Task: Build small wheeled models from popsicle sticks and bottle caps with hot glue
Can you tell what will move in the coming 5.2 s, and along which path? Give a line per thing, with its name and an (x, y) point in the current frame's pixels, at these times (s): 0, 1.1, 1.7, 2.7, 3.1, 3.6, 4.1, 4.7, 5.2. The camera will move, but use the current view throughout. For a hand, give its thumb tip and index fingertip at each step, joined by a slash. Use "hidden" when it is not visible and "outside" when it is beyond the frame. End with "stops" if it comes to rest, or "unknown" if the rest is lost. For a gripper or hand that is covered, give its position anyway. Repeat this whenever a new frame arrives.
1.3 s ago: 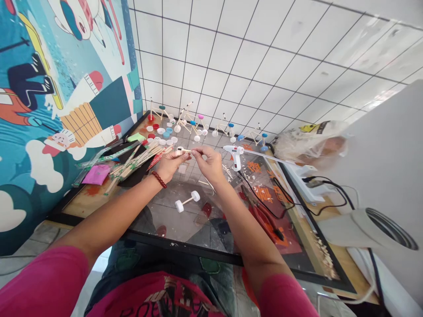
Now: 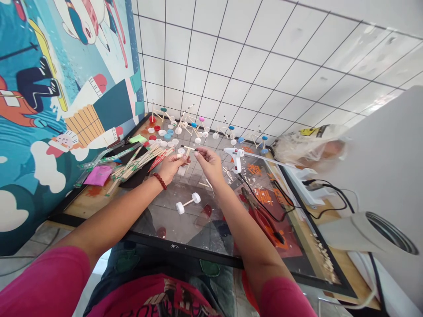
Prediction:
right hand: (195, 153)/(195, 149) (191, 157)/(189, 157) (185, 164)/(185, 164) (183, 168)/(184, 169) (191, 165)/(190, 166) (194, 165)/(192, 164) (194, 165)/(191, 162) (193, 165)/(191, 167) (194, 165)/(191, 168)

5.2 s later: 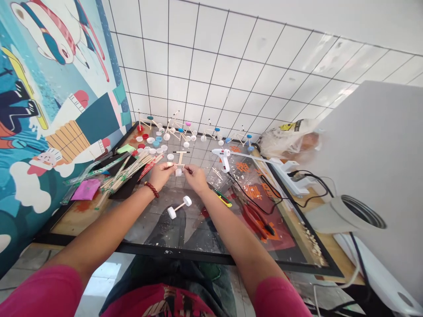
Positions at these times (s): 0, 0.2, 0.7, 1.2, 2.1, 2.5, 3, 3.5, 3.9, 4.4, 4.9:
T-shaped stick fork with white cap wheel: (180, 164) (180, 164) (179, 163) (176, 162) (177, 166) (177, 166) (173, 165) (172, 165) (173, 163) (173, 162) (188, 149)
left hand: (180, 166)/(178, 166) (180, 167)/(178, 167) (178, 165)/(178, 165) (177, 163)/(177, 159) (181, 168)/(181, 167) (181, 167)/(181, 167) (178, 163)/(177, 164) (177, 162)/(176, 163) (176, 161)/(175, 162) (174, 160)/(174, 161) (191, 145)/(192, 149)
right hand: (183, 169)/(181, 172) (183, 169)/(182, 173) (182, 169)/(180, 173) (180, 170)/(178, 174) (186, 157)/(184, 158) (186, 157)/(184, 157) (212, 143)/(205, 143) (223, 134)/(215, 137) (191, 187)/(190, 185) (205, 141)/(201, 151) (221, 135)/(219, 134)

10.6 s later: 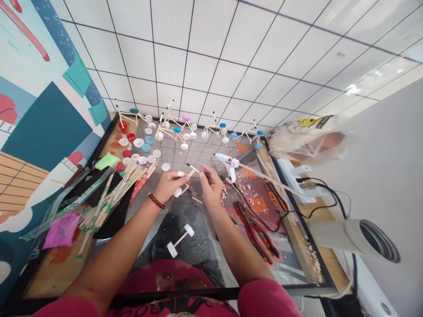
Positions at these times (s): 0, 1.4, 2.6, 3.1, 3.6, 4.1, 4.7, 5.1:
right hand: (201, 174)/(199, 167) (199, 174)/(195, 170) (185, 181)/(182, 181) (186, 179)/(184, 181) (188, 177)/(185, 179) (197, 173)/(197, 166) (197, 172)/(194, 168) (197, 172)/(194, 168)

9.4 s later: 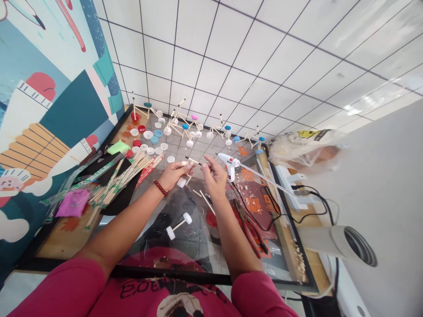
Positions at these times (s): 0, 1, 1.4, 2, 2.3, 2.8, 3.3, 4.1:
T-shaped stick fork with white cap wheel: (188, 172) (187, 174) (188, 172) (184, 169) (181, 171) (176, 175) (177, 181) (212, 223)
stick axle with two white cap wheels: (179, 225) (179, 225) (179, 225) (179, 225) (179, 225) (177, 230) (182, 212) hidden
left hand: (193, 166)/(194, 166) (194, 169)/(194, 172) (192, 166)/(194, 166) (188, 162)/(191, 163) (187, 163)/(188, 162) (178, 165)/(179, 163) (178, 172)/(180, 170) (217, 214)/(218, 218)
right hand: (204, 165)/(203, 157) (200, 168)/(194, 165) (200, 166)/(200, 158) (231, 159)/(222, 172) (212, 178)/(209, 181) (174, 229)/(175, 214) (186, 210)/(187, 203) (217, 208)/(206, 213)

